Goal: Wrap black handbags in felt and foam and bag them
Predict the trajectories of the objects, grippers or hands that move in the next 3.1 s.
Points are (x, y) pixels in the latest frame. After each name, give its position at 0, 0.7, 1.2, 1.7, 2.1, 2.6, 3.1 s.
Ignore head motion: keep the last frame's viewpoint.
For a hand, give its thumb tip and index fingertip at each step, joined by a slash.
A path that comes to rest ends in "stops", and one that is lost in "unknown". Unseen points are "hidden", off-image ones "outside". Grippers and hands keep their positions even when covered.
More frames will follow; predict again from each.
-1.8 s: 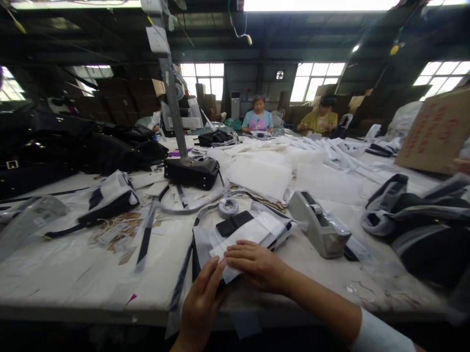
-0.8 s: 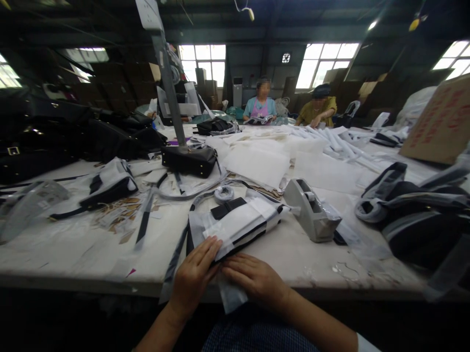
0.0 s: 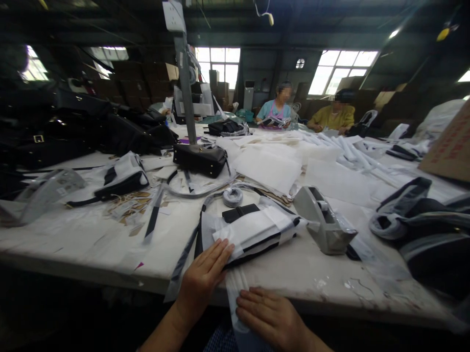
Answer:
translucent foam strip: (238, 298) (240, 307) (233, 272) (230, 254) (225, 249) (227, 247) (230, 251)
left hand: (223, 264)/(232, 248) (221, 268)/(232, 253) (222, 271)/(231, 257) (217, 274)/(221, 256) (228, 263)/(219, 245) (215, 254)/(217, 236) (220, 260)/(232, 250)
right hand: (252, 320)/(239, 313) (255, 339)/(243, 328) (239, 264)/(228, 257) (241, 245)/(227, 249) (227, 246)/(237, 251) (231, 244)/(234, 249) (232, 242)/(233, 242)

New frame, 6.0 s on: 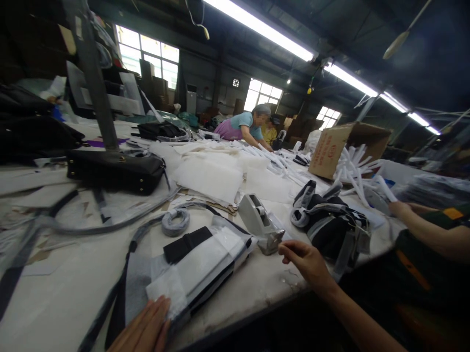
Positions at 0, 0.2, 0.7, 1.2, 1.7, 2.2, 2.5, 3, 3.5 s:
piece of clear tape: (278, 244) (238, 259) (136, 298) (142, 288) (147, 280) (150, 282) (148, 277) (156, 277) hidden
right hand: (278, 248)/(279, 249) (241, 266)/(243, 268) (163, 292)/(165, 289) unknown

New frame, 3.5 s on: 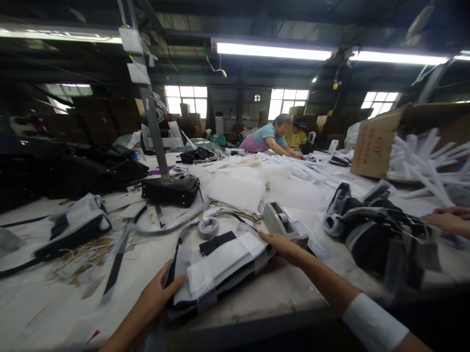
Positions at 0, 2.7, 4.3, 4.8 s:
black handbag in white wrapping: (220, 262) (226, 275) (231, 260) (231, 260)
hang tags on a string: hidden hidden (89, 272) (77, 248)
left hand: (176, 268)/(173, 259) (181, 296)/(197, 286) (95, 264)/(90, 261) (68, 220)/(71, 218)
right hand: (259, 231)/(259, 244) (254, 268)/(252, 249) unknown

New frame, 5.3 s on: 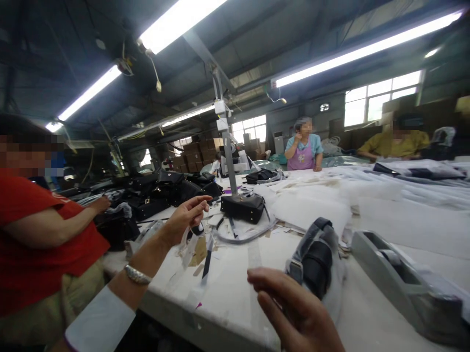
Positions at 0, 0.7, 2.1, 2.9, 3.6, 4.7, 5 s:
hang tags on a string: (192, 248) (261, 291) (285, 300) (306, 289) outside (358, 334) (354, 329)
left hand: (209, 203)/(212, 200) (248, 237)/(253, 229) (279, 237)/(285, 252) (284, 225)/(294, 230) (286, 265)/(284, 272) (300, 285)/(283, 286) (271, 264)/(269, 273)

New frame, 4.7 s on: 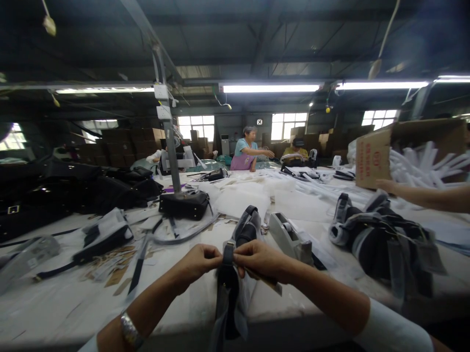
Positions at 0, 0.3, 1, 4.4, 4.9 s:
black handbag in white wrapping: (239, 269) (239, 269) (239, 269) (225, 265) (219, 263)
hang tags on a string: (266, 280) (264, 277) (244, 253) hidden hidden
left hand: (232, 260)/(219, 267) (210, 249)/(207, 258) (223, 248)/(226, 237) unknown
right hand: (229, 256)/(241, 275) (237, 255)/(234, 261) (242, 253)/(236, 252) (247, 279)/(246, 262) (241, 294)/(233, 267)

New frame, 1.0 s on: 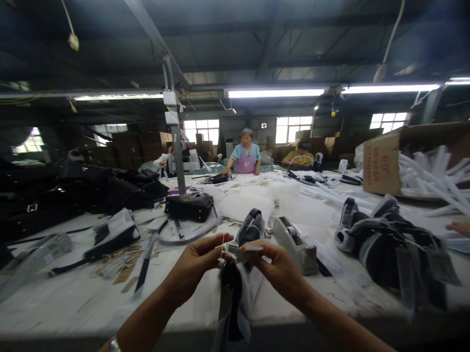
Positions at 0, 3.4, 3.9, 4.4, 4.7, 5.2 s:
black handbag in white wrapping: (242, 272) (231, 261) (229, 257) (222, 249) (213, 248) (211, 248)
right hand: (246, 254)/(241, 253) (250, 281)/(249, 265) (244, 297)/(237, 269) (246, 225)/(242, 220) (249, 233)/(247, 230) (246, 228)/(242, 229)

